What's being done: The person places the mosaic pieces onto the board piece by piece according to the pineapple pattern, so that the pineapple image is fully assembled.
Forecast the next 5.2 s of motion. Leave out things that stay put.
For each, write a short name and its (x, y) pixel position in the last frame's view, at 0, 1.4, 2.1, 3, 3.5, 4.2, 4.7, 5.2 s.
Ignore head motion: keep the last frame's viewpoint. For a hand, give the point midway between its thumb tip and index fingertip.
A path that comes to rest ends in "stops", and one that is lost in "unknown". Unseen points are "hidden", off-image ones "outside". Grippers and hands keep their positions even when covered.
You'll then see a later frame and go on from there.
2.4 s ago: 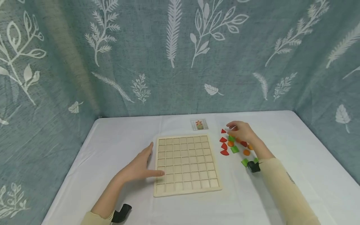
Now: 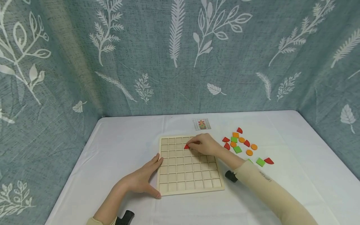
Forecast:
red quarter-circle tile: (240, 131) (240, 132) (240, 130) (202, 144) (195, 151) stops
right hand: (181, 143) (231, 131) (230, 131) (195, 144) (187, 152) (187, 151) (202, 138) (224, 130)

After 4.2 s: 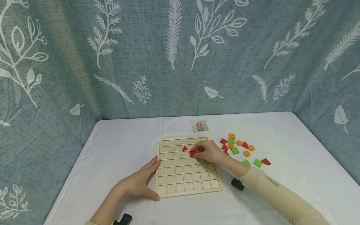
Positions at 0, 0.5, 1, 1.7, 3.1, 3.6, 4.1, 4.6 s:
orange square tile: (232, 136) (232, 136) (232, 136) (232, 136) (202, 139) (188, 148) (186, 154) (186, 155)
right hand: (185, 153) (200, 139) (221, 131) (225, 135) (197, 139) (182, 148) (180, 153) (180, 153)

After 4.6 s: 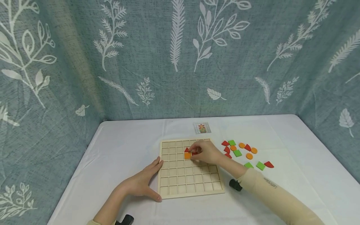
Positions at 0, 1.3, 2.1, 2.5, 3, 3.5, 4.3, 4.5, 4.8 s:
red quarter-circle tile: (225, 143) (226, 143) (224, 142) (221, 140) (208, 141) (188, 151) (180, 156) stops
right hand: (182, 154) (218, 142) (216, 142) (214, 141) (202, 141) (182, 151) (175, 155) stops

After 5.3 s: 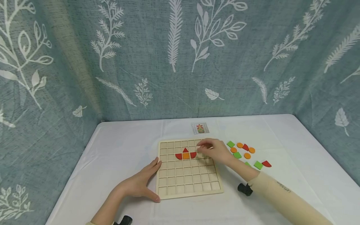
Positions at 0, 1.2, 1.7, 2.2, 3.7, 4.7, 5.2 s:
red quarter-circle tile: (245, 148) (245, 147) (245, 146) (241, 142) (196, 159) (194, 163) (194, 163)
right hand: (190, 147) (235, 146) (235, 145) (232, 142) (187, 158) (197, 152) (228, 143)

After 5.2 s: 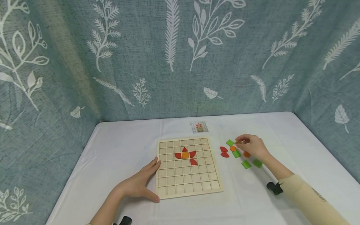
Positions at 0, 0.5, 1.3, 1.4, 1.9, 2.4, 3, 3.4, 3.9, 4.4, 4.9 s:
orange round tile: (238, 142) (239, 143) (224, 141) (221, 142) (198, 151) (187, 161) stops
right hand: (227, 142) (229, 143) (216, 140) (212, 142) (191, 150) (179, 160) (185, 155) (188, 158) (185, 159) (222, 141) (228, 146)

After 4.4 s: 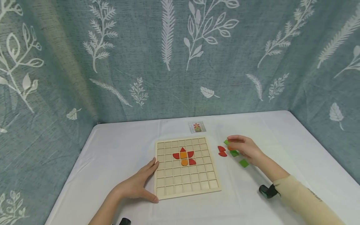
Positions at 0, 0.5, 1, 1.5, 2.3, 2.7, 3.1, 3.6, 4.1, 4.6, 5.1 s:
orange round tile: (230, 147) (230, 147) (231, 147) (229, 147) (228, 147) (217, 143) (214, 142) (214, 142) (214, 142) (208, 149) (196, 167)
right hand: (219, 140) (225, 145) (225, 144) (223, 145) (221, 146) (220, 147) (214, 142) (205, 141) (205, 142) (199, 149) (187, 166)

